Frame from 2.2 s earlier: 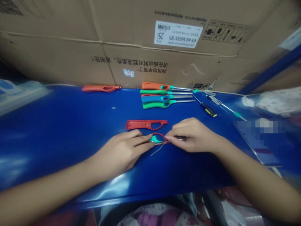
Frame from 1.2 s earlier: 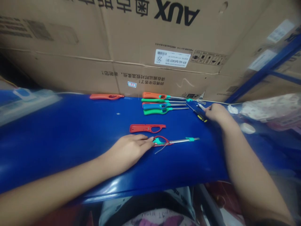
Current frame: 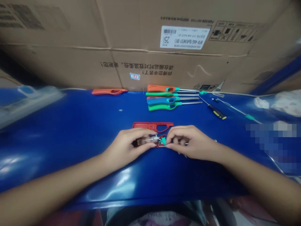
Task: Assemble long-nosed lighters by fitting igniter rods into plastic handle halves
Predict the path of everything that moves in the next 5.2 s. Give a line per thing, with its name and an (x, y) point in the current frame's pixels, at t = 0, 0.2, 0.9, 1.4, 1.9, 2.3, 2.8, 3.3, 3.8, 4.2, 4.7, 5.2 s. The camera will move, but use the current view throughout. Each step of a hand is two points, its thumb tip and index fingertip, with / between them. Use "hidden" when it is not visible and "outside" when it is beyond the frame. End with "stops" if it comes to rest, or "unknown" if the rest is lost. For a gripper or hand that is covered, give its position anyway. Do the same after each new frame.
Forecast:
left hand: (154, 144)/(156, 137) (152, 139)/(156, 139) (152, 141)/(155, 139) (153, 144)/(157, 138) (154, 144)/(158, 140) (153, 145)/(159, 140) (154, 146)/(161, 140) (154, 146)/(162, 140) (155, 145)/(162, 141) (155, 145)/(163, 140) (156, 143)/(159, 137) (156, 144)/(160, 139)
right hand: (166, 146)/(168, 147) (164, 145)/(167, 144) (165, 143)/(167, 146) (166, 142)/(167, 144) (166, 141)/(167, 144) (166, 141)/(167, 144) (165, 141)/(166, 144) (164, 140)/(165, 144) (164, 141)/(164, 144) (163, 141)/(163, 144) (164, 138)/(165, 139) (164, 138)/(166, 140)

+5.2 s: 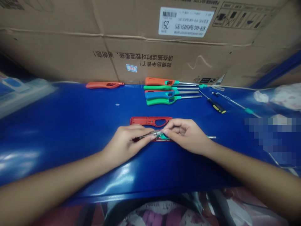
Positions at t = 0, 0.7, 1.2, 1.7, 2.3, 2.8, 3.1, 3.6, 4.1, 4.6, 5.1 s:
left hand: (154, 139)/(159, 134) (154, 139)/(159, 133) (154, 139)/(158, 133) (154, 138)/(159, 133) (149, 138)/(155, 132) (148, 137)/(152, 134) (147, 138)/(150, 136) (147, 137)/(150, 136) (144, 138)/(148, 137) (147, 139)/(151, 134) (154, 150)/(163, 138)
right hand: (162, 133)/(165, 135) (160, 134)/(163, 136) (162, 133)/(164, 136) (161, 131)/(164, 134) (167, 135)/(161, 126) (166, 141)/(158, 132) (166, 142)/(157, 132) (168, 146)/(155, 135) (168, 138)/(168, 136) (168, 136)/(166, 135) (167, 135)/(166, 136)

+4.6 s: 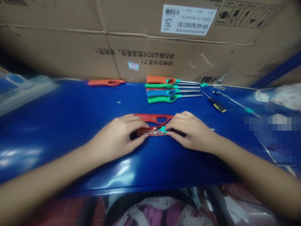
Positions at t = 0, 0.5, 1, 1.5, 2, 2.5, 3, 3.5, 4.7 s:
red plastic handle cover half: (153, 118) (153, 118) (153, 118) (153, 118) (153, 118) (153, 118) (161, 113) (160, 125) (156, 131)
left hand: (148, 136)/(152, 131) (155, 147)/(164, 135) (154, 145)/(162, 135) (154, 144)/(161, 135) (151, 139)/(162, 134) (151, 137)/(163, 134) (150, 133)/(160, 128) (148, 132)/(152, 121) (149, 137)/(151, 130)
right hand: (168, 133)/(167, 132) (168, 132)/(167, 133) (173, 133)/(170, 134) (174, 132)/(170, 134) (176, 132)/(176, 133) (177, 125)/(171, 125) (175, 120)/(175, 120) (174, 119)/(175, 121) (165, 138)/(162, 126)

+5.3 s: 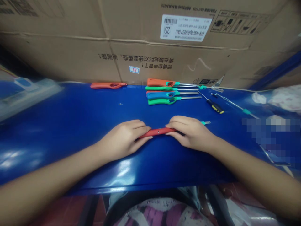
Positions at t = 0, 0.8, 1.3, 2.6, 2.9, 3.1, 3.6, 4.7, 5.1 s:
red lighter body with green trigger and metal rod: (159, 133) (161, 132) (160, 140) (153, 120) (153, 124) (155, 129) (154, 129) (157, 125) (159, 126)
red plastic handle cover half: (156, 131) (158, 130) (157, 139) (150, 119) (151, 124) (152, 128) (150, 129) hidden hidden
left hand: (151, 138)/(154, 133) (155, 129)/(153, 139) (158, 146)/(162, 140) (144, 126)/(151, 119) (146, 131)/(152, 123) (149, 135)/(153, 130) (151, 135)/(146, 144) (145, 131)/(146, 123) (149, 132)/(150, 124)
right hand: (167, 133)/(167, 132) (166, 139)/(164, 127) (167, 142)/(162, 137) (188, 117)/(188, 116) (178, 121)/(178, 122) (171, 126)/(171, 125) (173, 130)/(171, 126) (174, 125)/(175, 123) (175, 124)/(175, 123)

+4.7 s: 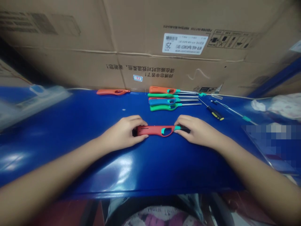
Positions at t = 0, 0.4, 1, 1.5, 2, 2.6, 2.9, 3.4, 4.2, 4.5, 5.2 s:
black and yellow screwdriver: (214, 113) (214, 113) (212, 110) (205, 93) (177, 114) (176, 116) (176, 115) (176, 116) (175, 116) (176, 116) (186, 115)
tiny silver screw: hidden hidden hidden (124, 109) (124, 109) (124, 109) (124, 109) (124, 109) (124, 109) (130, 114) (151, 132)
left hand: (148, 136)/(148, 128) (151, 137)/(152, 129) (151, 139)/(154, 128) (121, 106)/(121, 104) (126, 110)/(125, 110) (121, 105)/(122, 106) (120, 109)/(121, 110) (121, 110)/(122, 110) (122, 110)/(123, 110) (124, 107)/(124, 108) (153, 131)/(151, 131)
right hand: (175, 130)/(176, 129) (177, 130)/(176, 129) (208, 113)/(212, 108) (210, 97)/(207, 95) (183, 116)/(179, 116) (183, 118)/(178, 117) (183, 118)/(179, 117) (182, 118)/(178, 117) (182, 118)/(178, 117) (183, 118)/(178, 118) (197, 102)/(187, 109)

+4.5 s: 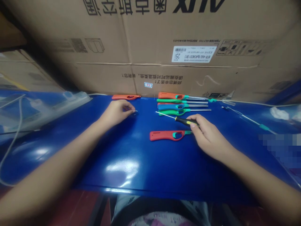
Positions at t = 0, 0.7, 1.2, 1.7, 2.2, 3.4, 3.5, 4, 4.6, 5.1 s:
red lighter body with green trigger and metal rod: (169, 135) (169, 135) (169, 135) (169, 135) (169, 135) (169, 135) (169, 135) (169, 135) (170, 135) (183, 142)
black and yellow screwdriver: (183, 121) (194, 120) (192, 122) (190, 123) (190, 125) (189, 134) (188, 134) (187, 142) (198, 121) (194, 111)
tiny silver screw: (140, 118) (160, 135) (161, 137) (161, 139) (161, 143) (160, 148) (160, 148) (163, 151) (168, 145) (175, 140)
left hand: (135, 111)/(135, 112) (161, 134)/(159, 134) (162, 138)/(160, 137) (163, 142)/(162, 136) (161, 145)/(165, 139) (160, 148)/(166, 146) (160, 148)/(166, 146) (162, 153)/(169, 152) (161, 148)/(167, 129) (171, 150)/(176, 136)
right hand: (190, 123)/(186, 122) (205, 108)/(195, 114) (204, 110)/(193, 117) (201, 112)/(191, 118) (200, 114)/(190, 120) (195, 131)/(188, 130) (193, 133)/(184, 126) (186, 155)/(189, 127) (193, 130)/(206, 107) (188, 117)/(198, 87)

